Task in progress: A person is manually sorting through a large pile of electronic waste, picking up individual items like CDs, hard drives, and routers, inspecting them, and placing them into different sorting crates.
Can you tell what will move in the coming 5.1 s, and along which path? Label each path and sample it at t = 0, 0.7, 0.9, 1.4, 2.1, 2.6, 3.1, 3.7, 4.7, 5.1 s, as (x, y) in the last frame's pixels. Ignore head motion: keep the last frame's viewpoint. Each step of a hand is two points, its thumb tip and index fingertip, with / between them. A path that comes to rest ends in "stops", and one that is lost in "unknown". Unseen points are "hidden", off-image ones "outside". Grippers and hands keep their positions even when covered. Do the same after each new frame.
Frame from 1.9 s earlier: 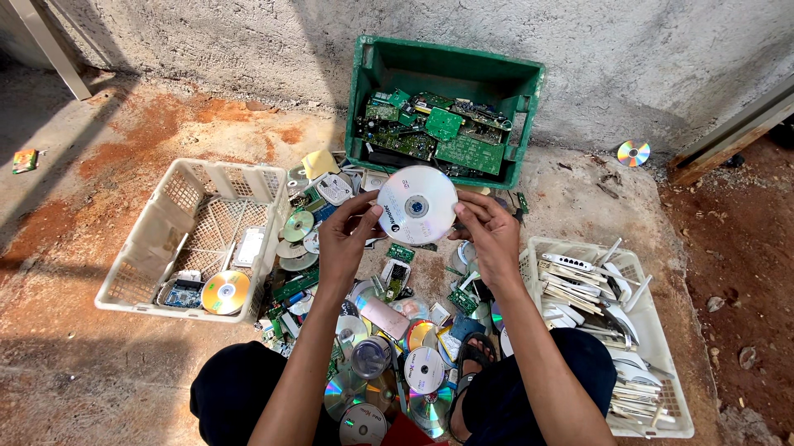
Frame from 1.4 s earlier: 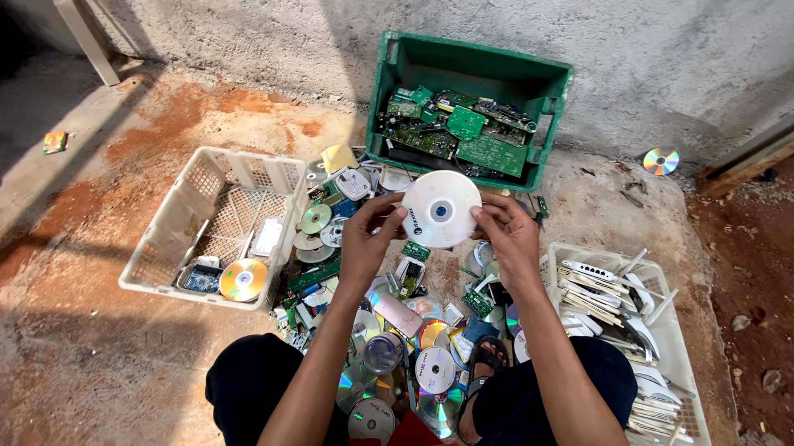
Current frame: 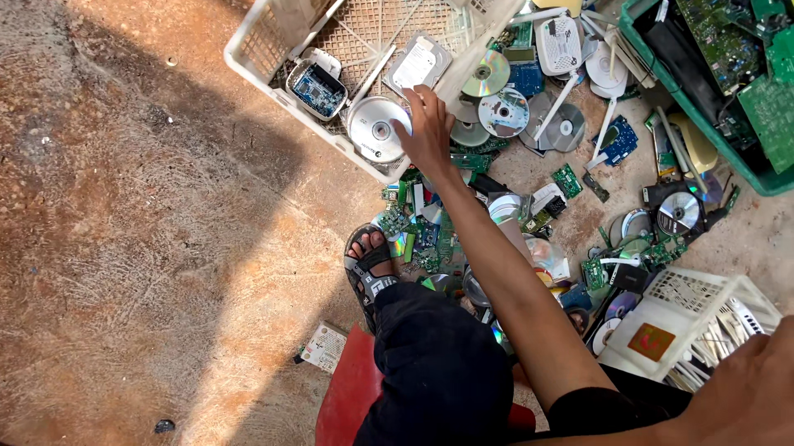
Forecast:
silver disc with pink writing: (505, 211) (505, 211) (507, 207) hidden hidden outside outside outside (559, 131) (375, 125)
right hand: (395, 125)/(405, 95) (513, 217)/(508, 200) (502, 218)/(485, 200) (510, 206)/(493, 200) (582, 236)/(585, 220) outside outside outside (588, 143)/(586, 135) (403, 114)/(399, 102)

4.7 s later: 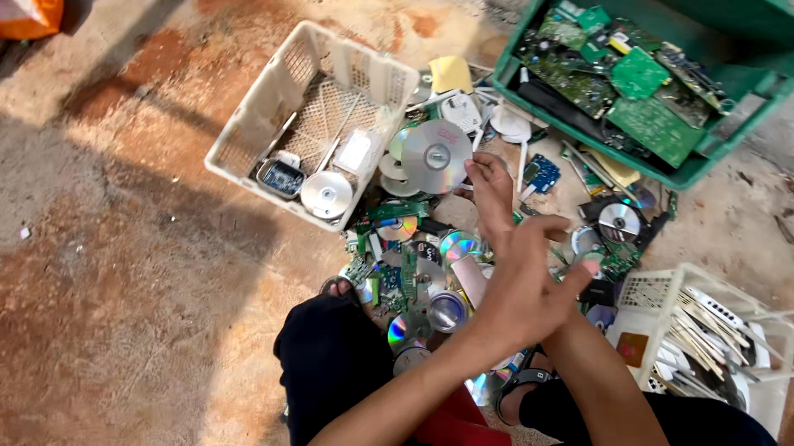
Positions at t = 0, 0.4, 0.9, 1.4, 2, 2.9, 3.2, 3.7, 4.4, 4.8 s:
silver disc with pink writing: (437, 156) (326, 187) (329, 196) stops
white Printech CD-R: (460, 249) (460, 249) (460, 249) (460, 249) (460, 256) (550, 224) (669, 252) (666, 254) (716, 291) (673, 269)
left hand: (584, 265)/(565, 225) (527, 226)/(561, 204) (522, 209)/(559, 203) (595, 246)/(592, 231) (630, 286)/(614, 262) (540, 195)/(519, 180) (610, 230)/(599, 201) (610, 238)/(597, 197) (625, 253)/(635, 245) (608, 252)/(603, 227)
right hand: (468, 162)/(469, 158) (349, 176)/(344, 168) (349, 195)/(350, 176) (479, 267)/(470, 254) (474, 262)/(458, 254) (568, 233)/(569, 231) (688, 280)/(681, 279) (703, 287)/(711, 268) (764, 310)/(763, 302) (705, 279)/(703, 265)

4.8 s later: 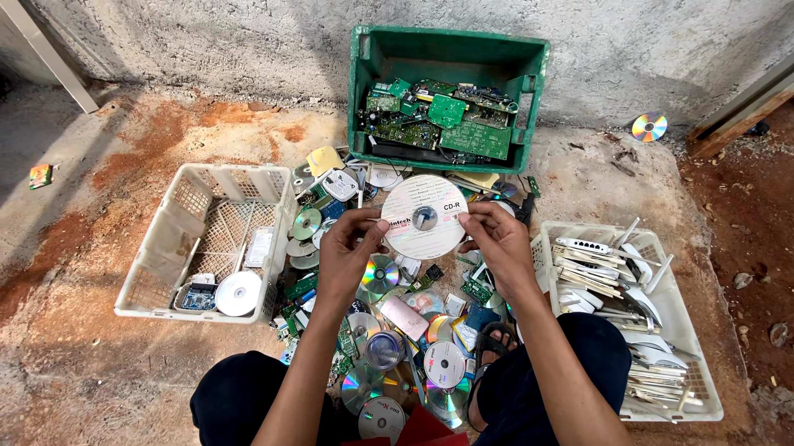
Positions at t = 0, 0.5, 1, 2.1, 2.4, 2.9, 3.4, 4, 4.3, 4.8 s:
white Printech CD-R: (424, 217) (345, 212) (228, 277) (238, 295) stops
pale blue disc with curved lines: (378, 273) (378, 273) (378, 273) (373, 273) (390, 279) (393, 259) (417, 214) (441, 223) (443, 221) (448, 223)
left hand: (384, 224)/(380, 211) (366, 239)/(355, 226) (359, 247)/(360, 231) (326, 226)/(323, 215) (326, 220)/(315, 212) (337, 226)/(319, 215) (374, 227)/(360, 218) (404, 231)/(402, 220) (407, 230)/(404, 220) (397, 224)/(399, 216)
right hand: (461, 216)/(460, 209) (379, 208)/(379, 206) (248, 266)/(245, 260) (358, 281)/(372, 252) (389, 288)/(391, 266) (403, 259)/(404, 257) (433, 230)/(439, 223) (477, 233)/(477, 225) (479, 231)/(479, 224) (485, 226)/(489, 221)

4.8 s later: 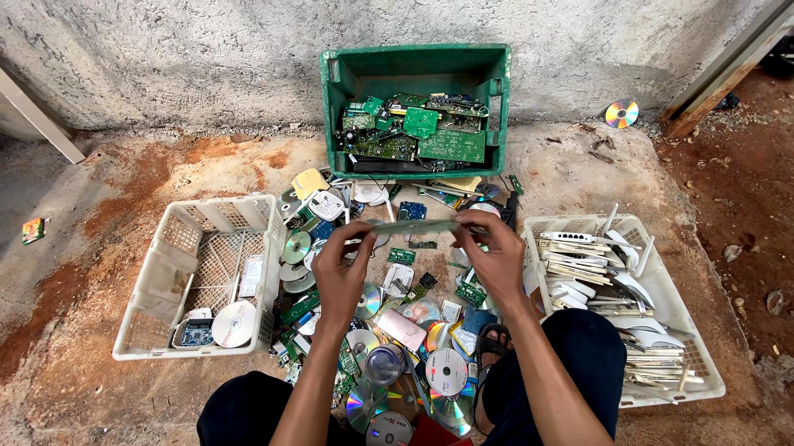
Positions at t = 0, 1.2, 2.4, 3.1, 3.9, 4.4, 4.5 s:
pale blue disc with curved lines: (414, 227) (379, 226) (230, 326) stops
dark Visual FoxPro disc in clear sleeve: (365, 301) (365, 301) (365, 301) (357, 311) (347, 252) (383, 252) (389, 252)
left hand: (369, 234)/(369, 226) (384, 272)/(376, 274) (339, 278)/(331, 277) (378, 343)/(381, 327) (340, 249)/(343, 249) (364, 254)/(363, 243) (365, 253)/(363, 245)
right hand: (454, 226)/(457, 220) (419, 225)/(421, 223) (252, 333)/(246, 305) (369, 306)/(370, 295) (381, 267)/(378, 266) (430, 253)/(433, 242) (434, 252)/(438, 244)

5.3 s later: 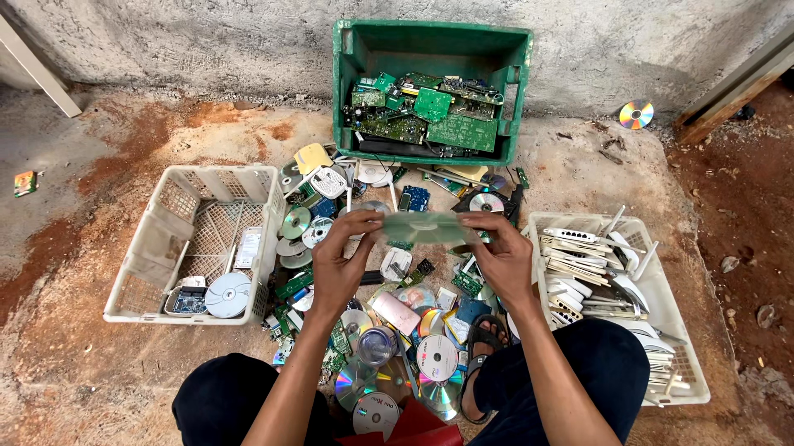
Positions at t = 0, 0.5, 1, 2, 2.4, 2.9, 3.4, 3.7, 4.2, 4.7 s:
dark Visual FoxPro disc in clear sleeve: (422, 227) (419, 222) (409, 215) (221, 292) (227, 302) (226, 292) stops
dark Dilan movie disc: (347, 316) (347, 316) (347, 316) (347, 316) (347, 316) (347, 316) (347, 316) (346, 318) (370, 286) (383, 257)
left hand: (378, 232)/(380, 225) (378, 232)/(374, 216) (370, 232)/(357, 208) (360, 255)/(369, 246) (327, 266)/(355, 239) (327, 252)/(310, 227) (315, 238)/(299, 219) (307, 233)/(292, 217) (300, 239)/(283, 220) (365, 262)/(354, 254)
right hand: (463, 230)/(462, 225) (456, 234)/(459, 229) (449, 229)/(450, 222) (241, 274)/(241, 270) (244, 290)/(239, 275) (389, 268)/(384, 269) (383, 304)/(380, 296) (360, 312)/(359, 307) (383, 284)/(384, 279) (418, 256)/(417, 258)

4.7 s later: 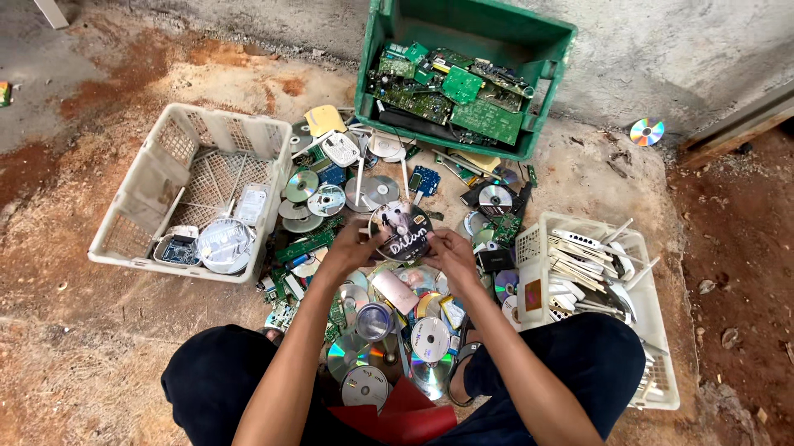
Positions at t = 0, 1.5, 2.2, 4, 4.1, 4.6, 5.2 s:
dark Dilan movie disc: (401, 230) (424, 321) stops
white X-PRO disc with purple underside: hidden (450, 174) (464, 180) (217, 258) stops
left hand: (382, 233)/(369, 224) (408, 175)/(405, 165) (406, 170)/(412, 163) (427, 226)/(429, 222) (423, 224)/(424, 219) (413, 207)/(402, 194) (468, 237)/(465, 219)
right hand: (432, 234)/(429, 237) (479, 189)/(476, 181) (505, 182)/(510, 178) (233, 258)/(236, 234) (232, 261)/(231, 230) (370, 262)/(366, 257) (353, 294)/(355, 280)

